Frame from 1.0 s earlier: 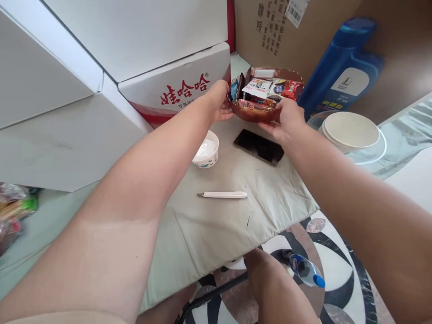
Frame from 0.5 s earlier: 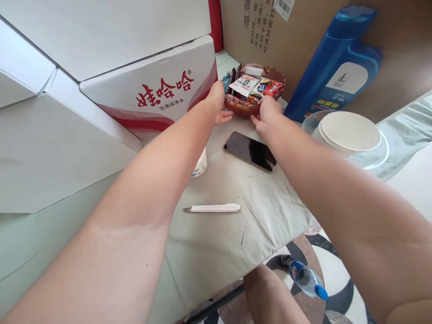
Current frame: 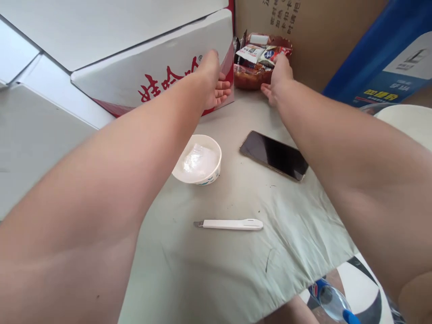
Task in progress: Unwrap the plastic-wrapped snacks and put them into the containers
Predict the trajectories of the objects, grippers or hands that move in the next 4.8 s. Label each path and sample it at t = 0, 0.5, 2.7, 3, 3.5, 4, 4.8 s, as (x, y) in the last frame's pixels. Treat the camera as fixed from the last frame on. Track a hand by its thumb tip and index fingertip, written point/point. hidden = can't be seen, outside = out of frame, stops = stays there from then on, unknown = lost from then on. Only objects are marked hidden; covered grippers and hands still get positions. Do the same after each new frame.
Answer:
brown bowl of snacks: (260, 63) (250, 56) (250, 56) (250, 56) (250, 56) hidden hidden
stack of leaf-print paper cups: (408, 121) (408, 121) outside (370, 201) (365, 188) stops
clear plastic bowl: outside outside outside outside (286, 177) (182, 185) (191, 185)
left hand: (216, 55)/(226, 70) (207, 65)/(193, 80) (132, 294)/(127, 290) (129, 294)/(123, 298) (115, 300)/(112, 323) outside outside
right hand: (268, 56)/(262, 62) (274, 56)/(263, 65) outside (388, 246)/(380, 248) unknown

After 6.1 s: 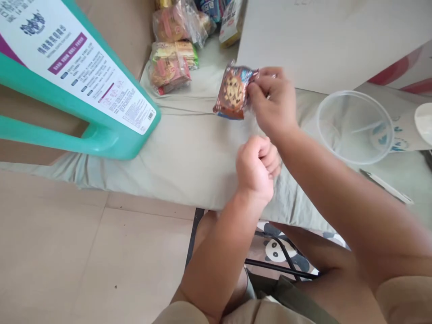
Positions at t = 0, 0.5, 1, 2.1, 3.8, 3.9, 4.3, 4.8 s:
white utility knife: (387, 187) (387, 187) (387, 187) (382, 187) (381, 179) (382, 179) outside outside
pink and brown snack packet: (234, 92) (336, 72) (331, 153) (329, 163) (324, 168) (331, 173) (335, 185) (335, 184)
clear plastic wrap sheet: (234, 89) (332, 66) (317, 148) (311, 157) (298, 160) (306, 165) (315, 179) (317, 179)
blue snack packet in plastic wrap: (197, 101) (232, 119) stops
left hand: (263, 130)/(250, 157) (303, 119)/(297, 148) (379, 158)/(343, 149) (360, 174)/(338, 153) (339, 162)/(330, 148) (342, 168)/(334, 153) (343, 200)/(337, 165) (321, 190)/(328, 178)
right hand: (249, 85)/(250, 99) (359, 115)/(356, 93) (385, 190)/(385, 184) (374, 198)/(357, 196) (372, 184)/(373, 174) (377, 184)/(382, 174) (338, 206)/(345, 186) (347, 194)/(346, 196)

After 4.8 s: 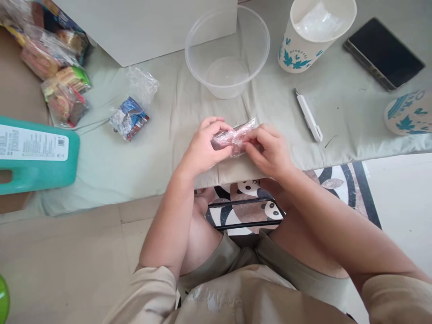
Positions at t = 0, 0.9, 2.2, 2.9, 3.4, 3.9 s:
pink and brown snack packet: (234, 139) (233, 132) (238, 130) (238, 129) (231, 129) (230, 131)
clear plastic wrap sheet: (236, 138) (250, 128) (238, 131) (229, 121) (220, 127) (231, 124)
left hand: (228, 149)/(231, 135) (223, 138)/(219, 133) (212, 135)/(214, 120) (198, 105)/(197, 114) (171, 101)/(166, 105) (199, 141)/(203, 124)
right hand: (245, 144)/(244, 146) (291, 121)/(290, 116) (258, 148)/(253, 129) (271, 105)/(263, 92) (254, 137)/(246, 111) (259, 135)/(249, 118)

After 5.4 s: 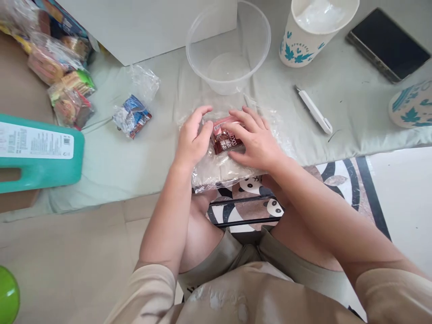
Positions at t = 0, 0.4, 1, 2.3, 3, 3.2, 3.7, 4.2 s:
pink and brown snack packet: (226, 136) (230, 136) (231, 133) (240, 112) (231, 31) (225, 69) stops
clear plastic wrap sheet: (229, 148) (227, 147) (229, 143) (229, 143) (229, 143) (229, 143) (240, 149) (242, 142)
left hand: (209, 123)/(213, 110) (207, 143)/(212, 109) (192, 122)/(192, 109) (215, 144)/(208, 117) (217, 150)/(214, 123) (218, 151)/(214, 124) (220, 161)/(222, 134) (192, 120)/(191, 113)
right hand: (233, 150)/(219, 128) (236, 144)/(227, 122) (236, 139)/(231, 119) (244, 124)/(243, 106) (232, 45)/(240, 18) (225, 35)/outside (271, 116)/(277, 105) (272, 98)/(274, 105)

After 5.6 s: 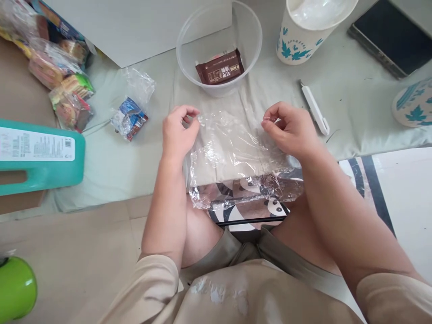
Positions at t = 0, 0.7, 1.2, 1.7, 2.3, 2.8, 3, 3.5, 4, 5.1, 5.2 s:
clear plastic wrap sheet: (240, 157) (244, 168) (246, 156) (231, 133) (246, 103) (227, 85) (226, 91) (228, 94) (229, 97) (222, 84) (232, 112)
left hand: (198, 122)/(201, 115) (197, 128)/(201, 118) (210, 130)/(198, 125) (180, 106)/(167, 111) (197, 109)/(195, 116) (166, 97)/(174, 113) (171, 97)/(176, 123) (183, 105)/(179, 120) (177, 104)/(182, 116) (127, 115)/(170, 135) (100, 123)/(159, 131)
right hand: (259, 125)/(265, 125) (263, 112)/(271, 115) (290, 93)/(303, 86) (266, 111)/(278, 114) (302, 83)/(311, 80) (273, 98)/(278, 106) (281, 95)/(285, 103) (277, 101)/(284, 110) (281, 97)/(278, 104) (321, 107)/(338, 87) (328, 120)/(370, 69)

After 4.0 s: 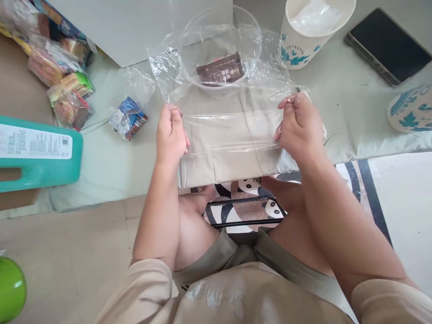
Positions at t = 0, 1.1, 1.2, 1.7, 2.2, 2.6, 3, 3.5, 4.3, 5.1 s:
clear plastic wrap sheet: (228, 99) (224, 93) (231, 117) (246, 129) (243, 120) (238, 128) (236, 135) (231, 153) (245, 118) (245, 116)
left hand: (177, 105)/(181, 116) (126, 115)/(169, 135) (98, 121)/(158, 131) (164, 127)/(167, 103) (178, 117)/(176, 98) (186, 127)/(179, 118) (190, 125)/(170, 105) (204, 151)/(184, 110) (230, 126)/(215, 102) (220, 138)/(224, 123)
right hand: (279, 101)/(276, 108) (317, 112)/(333, 92) (324, 124)/(363, 76) (325, 113)/(332, 116) (291, 110)/(296, 105) (278, 132)/(292, 105) (276, 125)/(293, 96) (240, 143)/(235, 130) (253, 122)/(266, 128) (269, 143)/(268, 128)

